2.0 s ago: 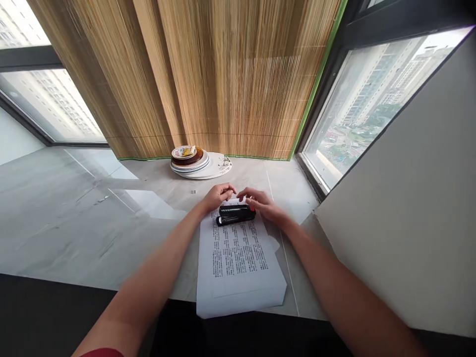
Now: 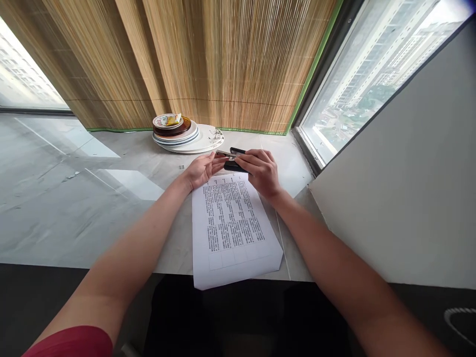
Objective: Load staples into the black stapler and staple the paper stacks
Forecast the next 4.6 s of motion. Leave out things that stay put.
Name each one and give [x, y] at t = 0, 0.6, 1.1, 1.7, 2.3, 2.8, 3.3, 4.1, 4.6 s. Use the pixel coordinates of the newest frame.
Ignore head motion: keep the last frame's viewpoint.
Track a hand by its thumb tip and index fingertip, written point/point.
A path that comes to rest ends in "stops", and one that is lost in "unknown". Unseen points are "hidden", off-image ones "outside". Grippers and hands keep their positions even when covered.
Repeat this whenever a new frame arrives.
black stapler: [240, 161] [244, 160] [230, 189] [235, 191] [235, 191] [235, 191] [235, 191] [242, 168] [250, 160]
small strip of staples: [181, 167] [181, 167] [181, 167] [181, 167] [181, 167] hidden hidden [194, 146] [209, 145]
small strip of staples: hidden hidden hidden [226, 160] [223, 163] [267, 164] [267, 160] hidden hidden
left hand: [215, 154]/[224, 155] [212, 150]/[215, 150] [215, 152]/[222, 146] [225, 159]/[231, 157] [225, 159]/[229, 156] [192, 160]/[193, 156] [186, 166]/[189, 162] [202, 143]/[200, 149] [210, 146]/[214, 146]
right hand: [247, 164]/[230, 161] [239, 166]/[239, 158] [231, 195]/[229, 185] [233, 166]/[225, 166] [236, 165]/[225, 164] [266, 165]/[265, 164] [266, 158]/[266, 160] [248, 164]/[242, 165] [247, 159]/[251, 153]

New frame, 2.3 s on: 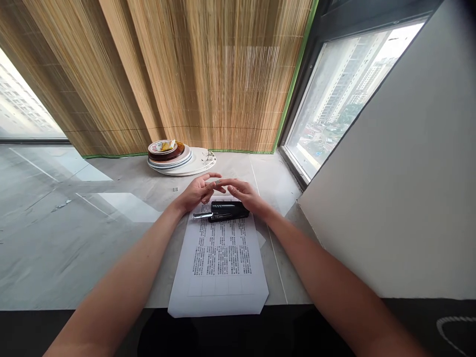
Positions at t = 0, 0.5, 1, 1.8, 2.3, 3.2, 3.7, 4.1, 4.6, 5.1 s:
black stapler: [228, 211] [228, 211] [228, 211] [234, 188] [242, 179] [235, 187] [236, 187] [240, 187] [239, 188] [234, 191]
small strip of staples: [175, 188] hidden hidden [188, 170] [202, 168] [213, 186] hidden hidden hidden hidden
small strip of staples: [216, 184] [258, 182] [258, 179] hidden hidden hidden hidden hidden hidden hidden
left hand: [217, 181]/[222, 177] [187, 182]/[187, 178] [181, 188]/[184, 184] [195, 167]/[194, 172] [203, 169]/[207, 168] [223, 185]/[219, 185] [225, 188]/[222, 186] [221, 188]/[220, 185] [223, 193]/[222, 183] [226, 191]/[224, 186]
right hand: [227, 187]/[217, 186] [257, 183]/[257, 182] [256, 176]/[257, 179] [238, 185]/[234, 185] [238, 179]/[242, 173] [230, 190]/[229, 184] [231, 189]/[230, 184] [234, 189]/[234, 181] [235, 191]/[233, 183] [230, 192]/[228, 186]

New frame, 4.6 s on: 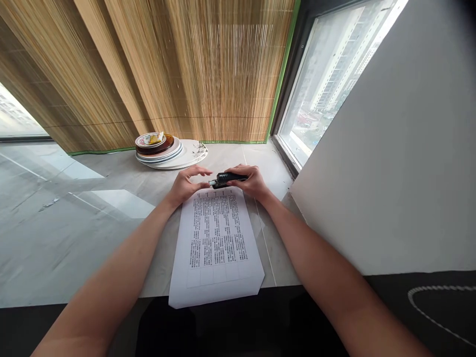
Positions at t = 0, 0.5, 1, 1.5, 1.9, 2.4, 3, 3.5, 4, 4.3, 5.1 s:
black stapler: [230, 179] [226, 183] [250, 173] [249, 175] [243, 175] [244, 176] [241, 177] [242, 178] [239, 178] [238, 177] [234, 178]
stack of printed paper: [216, 246] [216, 246] [211, 246] [213, 240] [212, 243] [208, 245] [206, 253] [204, 243] [208, 241] [208, 242] [213, 241]
left hand: [213, 185]/[212, 175] [216, 183]/[215, 178] [216, 188]/[215, 191] [217, 186]/[224, 187] [225, 200]/[234, 191] [224, 198]/[232, 190] [222, 196]/[230, 186] [216, 187]/[219, 186] [225, 199]/[233, 190] stops
right hand: [226, 183]/[223, 174] [220, 184]/[218, 178] [247, 173]/[242, 169] [243, 176]/[237, 171] [234, 178]/[227, 172] [235, 177]/[227, 171] [236, 174]/[226, 169] [236, 176]/[225, 170] [232, 176]/[221, 171] [232, 176]/[221, 170] [228, 178]/[217, 174]

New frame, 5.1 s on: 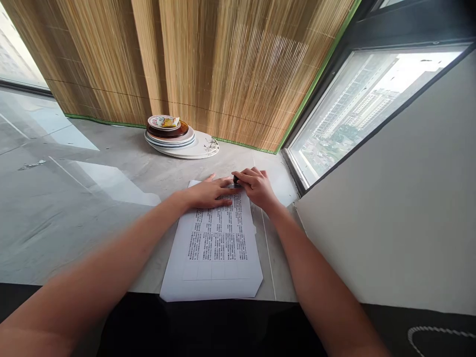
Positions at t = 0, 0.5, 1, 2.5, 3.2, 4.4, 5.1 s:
black stapler: [241, 180] [240, 182] [238, 181] [237, 183] [252, 172] [251, 174] [234, 180]
left hand: [231, 203]/[242, 193] [232, 204]/[242, 195] [232, 203]/[242, 194] [232, 204]/[240, 195] [229, 198]/[233, 185] [229, 198]/[233, 188] [215, 163]/[215, 166]
right hand: [239, 179]/[229, 173] [240, 179]/[228, 173] [239, 179]/[226, 174] [238, 182]/[225, 178] [255, 174]/[253, 162] [251, 175]/[252, 165] [230, 181]/[232, 171]

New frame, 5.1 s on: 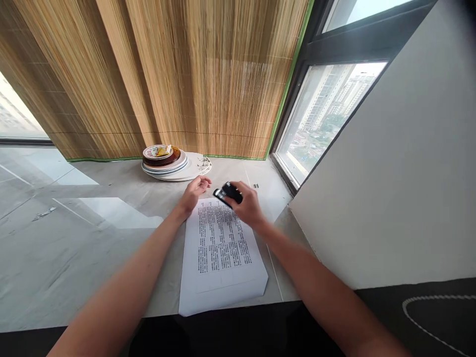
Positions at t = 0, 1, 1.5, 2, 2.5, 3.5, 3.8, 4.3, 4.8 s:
black stapler: [229, 194] [219, 213] [219, 213] [219, 213] [225, 201] [222, 200] [219, 199] [220, 200] [222, 209]
left hand: [209, 182]/[210, 184] [158, 169]/[154, 186] [101, 184]/[106, 205] [199, 196]/[198, 202] [202, 205]/[206, 205] [200, 189]/[199, 203] [219, 209]/[207, 191] [195, 184]/[199, 190] [202, 198]/[206, 195]
right hand: [225, 196]/[226, 186] [221, 194]/[220, 188] [189, 199]/[186, 189] [234, 191]/[228, 189] [225, 204]/[225, 198] [225, 193]/[222, 198] [223, 193]/[220, 197] [221, 206]/[220, 195] [233, 204]/[224, 197]

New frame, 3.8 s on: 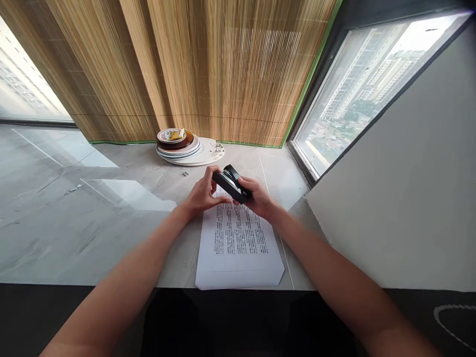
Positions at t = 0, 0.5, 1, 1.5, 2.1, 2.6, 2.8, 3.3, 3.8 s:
black stapler: [232, 184] [233, 186] [234, 195] [234, 195] [233, 195] [235, 181] stops
left hand: [232, 195]/[220, 176] [208, 168]/[211, 175] [214, 183]/[218, 180] [214, 171]/[216, 178] [203, 162]/[212, 175] [207, 170]/[217, 174] [208, 171]/[217, 174] [210, 175]/[216, 175] [216, 180]/[219, 179]
right hand: [237, 179]/[233, 183] [233, 192]/[233, 181] [246, 190]/[236, 183] [250, 194]/[238, 188] [235, 197]/[231, 186] [240, 187]/[227, 185] [236, 190]/[223, 190] stops

